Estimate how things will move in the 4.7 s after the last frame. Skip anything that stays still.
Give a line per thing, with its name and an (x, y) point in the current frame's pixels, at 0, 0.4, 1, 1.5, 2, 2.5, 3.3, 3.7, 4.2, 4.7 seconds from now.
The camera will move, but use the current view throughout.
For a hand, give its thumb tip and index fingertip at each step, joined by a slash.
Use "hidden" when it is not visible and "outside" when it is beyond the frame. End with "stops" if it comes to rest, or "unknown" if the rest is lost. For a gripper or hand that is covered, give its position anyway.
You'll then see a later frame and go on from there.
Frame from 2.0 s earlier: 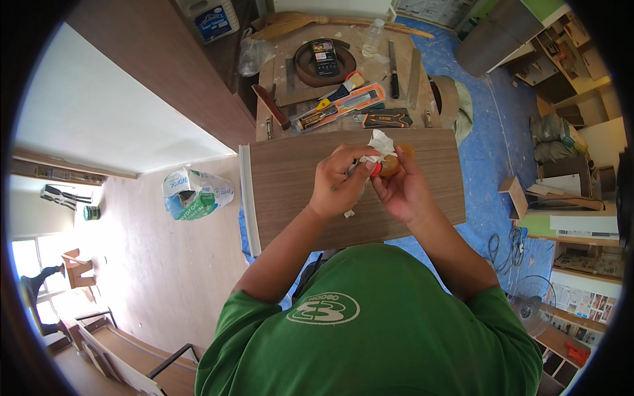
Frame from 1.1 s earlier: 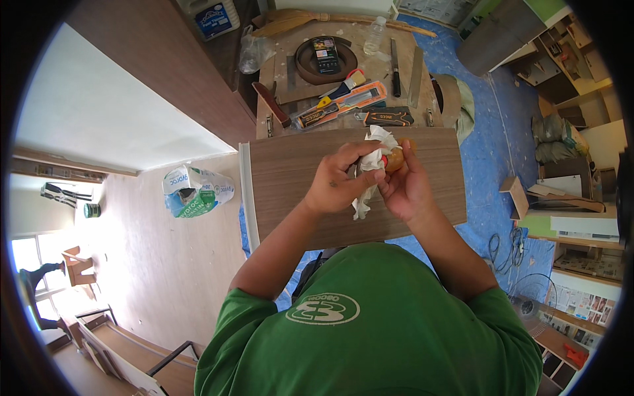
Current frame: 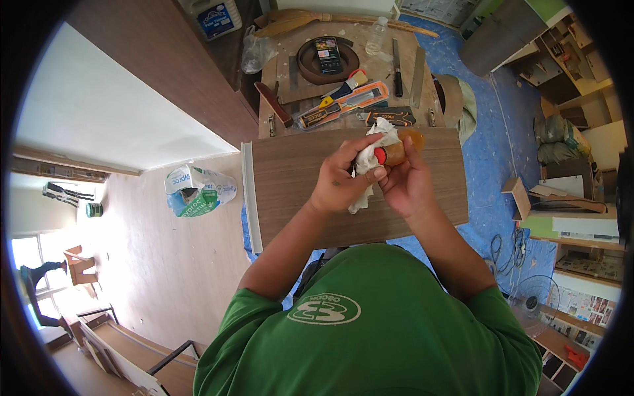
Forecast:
amber bottle with red cap: (398, 150) (402, 149) (399, 150) (401, 155) (416, 170) (426, 169) (412, 167) (451, 165) (489, 180) (477, 194)
crumpled white rag: (371, 153) (366, 174) (371, 165) (374, 165) (296, 94) (288, 85) stops
left hand: (382, 170)/(377, 141) (378, 157)/(376, 147) (365, 148)/(374, 136) (380, 154)/(378, 149) (285, 86)/(286, 81) (277, 93)/(269, 88) (410, 168)/(415, 152) (447, 178)/(444, 164) (504, 196)/(505, 186) (392, 245)/(391, 254)
right hand: (410, 138)/(387, 136) (410, 140)/(389, 138) (414, 141)/(391, 141) (409, 144)/(389, 146) (431, 162)/(411, 165) (443, 161)/(419, 165) (432, 157)/(409, 164) (467, 158)/(448, 165) (485, 171)/(478, 178) (485, 175)/(471, 193)

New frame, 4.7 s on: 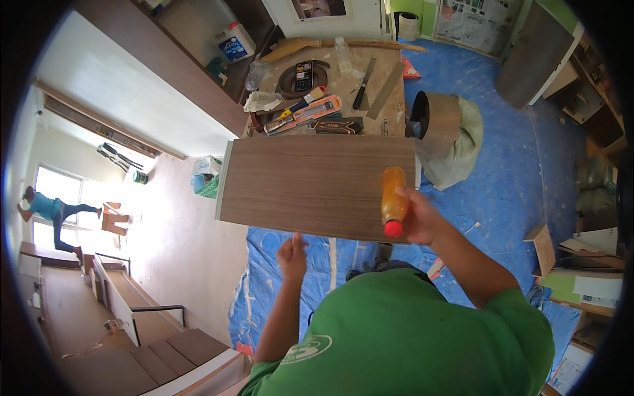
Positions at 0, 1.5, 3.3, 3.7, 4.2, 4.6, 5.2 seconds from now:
amber bottle with red cap: (394, 199) (337, 74) stops
left hand: (299, 234)/(305, 246) (428, 331)/(428, 333) (413, 313)/(412, 316) (410, 318)/(409, 321) (412, 316)/(417, 322) (411, 320)/(415, 325) (419, 327)/(419, 333)
right hand: (402, 176)/(385, 196) (341, 63)/(342, 77) (385, 138)/(391, 140) (382, 105)/(392, 111) (378, 117)/(384, 122) (350, 107)/(354, 111) (332, 108)/(334, 108)

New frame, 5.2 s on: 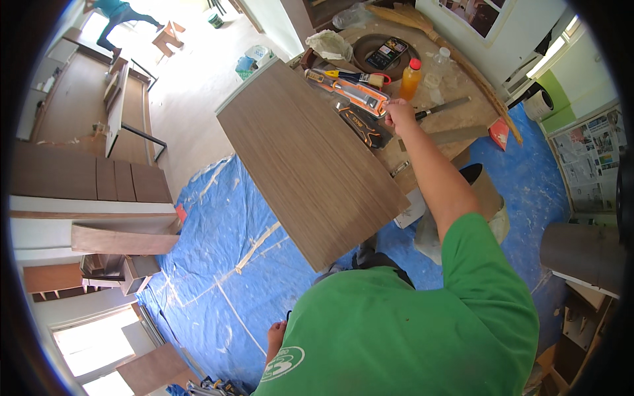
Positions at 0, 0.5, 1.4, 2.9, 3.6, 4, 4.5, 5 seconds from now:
wooden sanding block: (307, 58) (307, 58) (307, 58) (307, 58) (322, 38) (314, 42) (306, 16) (324, 27)
left hand: (284, 320)/(283, 324) (280, 315)/(280, 318) (281, 312)/(281, 316) (201, 239)/(200, 245) (193, 189)/(191, 194) (194, 180)/(191, 184) (194, 177)/(192, 181) (196, 166)/(194, 169)
right hand: (383, 103)/(386, 105) (378, 114)/(381, 114) (394, 118)/(396, 118) (292, 72)/(297, 79) (316, 62)/(324, 60) (313, 54)/(325, 54) (308, 29)/(314, 31) (317, 44)/(325, 45)

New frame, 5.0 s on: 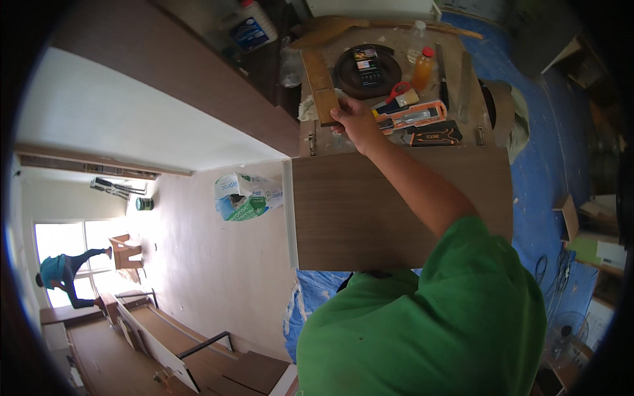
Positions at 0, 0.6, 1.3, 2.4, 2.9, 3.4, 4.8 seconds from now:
wooden sanding block: (320, 86) (437, 89) (419, 118) (423, 129) stops
steel ruler: hidden (335, 126) (335, 126) hidden (330, 110) hidden (227, 244)
left hand: (306, 324)/(306, 328) (304, 321)/(302, 324) (311, 330)/(310, 332) (343, 357)/(343, 358) (350, 354)/(349, 354) (353, 351)/(349, 352) (336, 341)/(333, 341)
right hand: (330, 108)/(329, 104) (463, 105)/(461, 93) (448, 118)/(440, 102) (331, 126)/(333, 119) (331, 127)/(337, 110) (326, 121)/(329, 113) (263, 267)/(257, 261)

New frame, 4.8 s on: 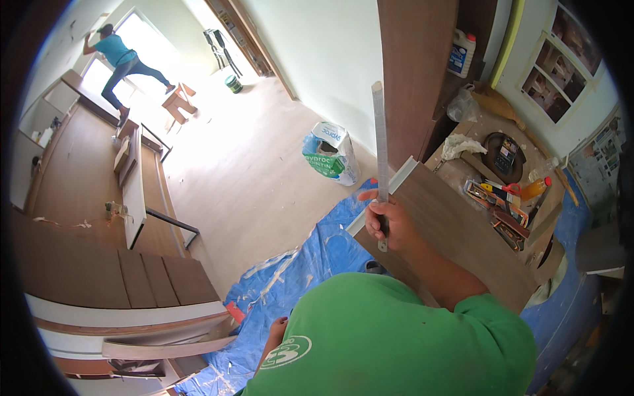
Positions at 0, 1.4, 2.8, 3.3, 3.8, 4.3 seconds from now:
steel ruler: (381, 163) (412, 352) (400, 336) (372, 322) (387, 326) (404, 291)
left hand: (290, 319)/(286, 317) (308, 268)/(301, 273) (435, 245)/(447, 239) (443, 248)/(457, 235) (444, 246)/(458, 232) (465, 267)/(480, 257)
right hand: (370, 206)/(363, 199) (399, 359)/(398, 363) (398, 333)/(390, 330) (369, 319)/(361, 317) (378, 327)/(372, 325) (399, 294)/(390, 296)

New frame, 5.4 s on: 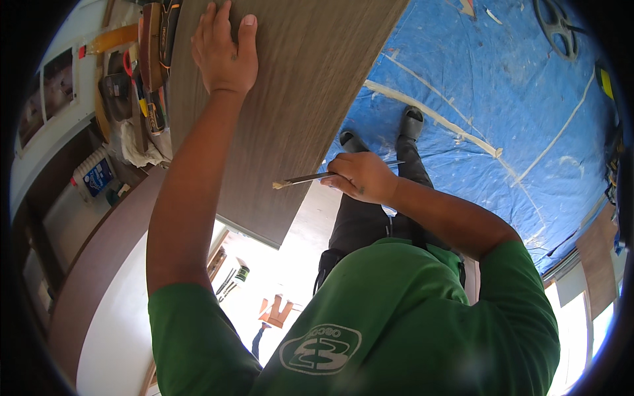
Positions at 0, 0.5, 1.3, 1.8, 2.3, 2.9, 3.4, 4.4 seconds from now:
steel ruler: (327, 175) (343, 122) (340, 123) (331, 186) (366, 73) (395, 9) (342, 127) (390, 6)
left hand: (252, 18)/(228, 3) (252, 17)/(229, 2) (249, 21)/(225, 4) (247, 21)/(224, 5) (244, 21)/(222, 5) (242, 22)/(221, 8) (240, 25)/(219, 9) (237, 27)/(215, 13)
right hand: (325, 185)/(334, 176) (354, 128)/(364, 126) (353, 133)/(366, 129) (330, 192)/(339, 181) (375, 90)/(382, 93) (390, 42)/(399, 51) (346, 131)/(360, 119) (394, 27)/(407, 35)

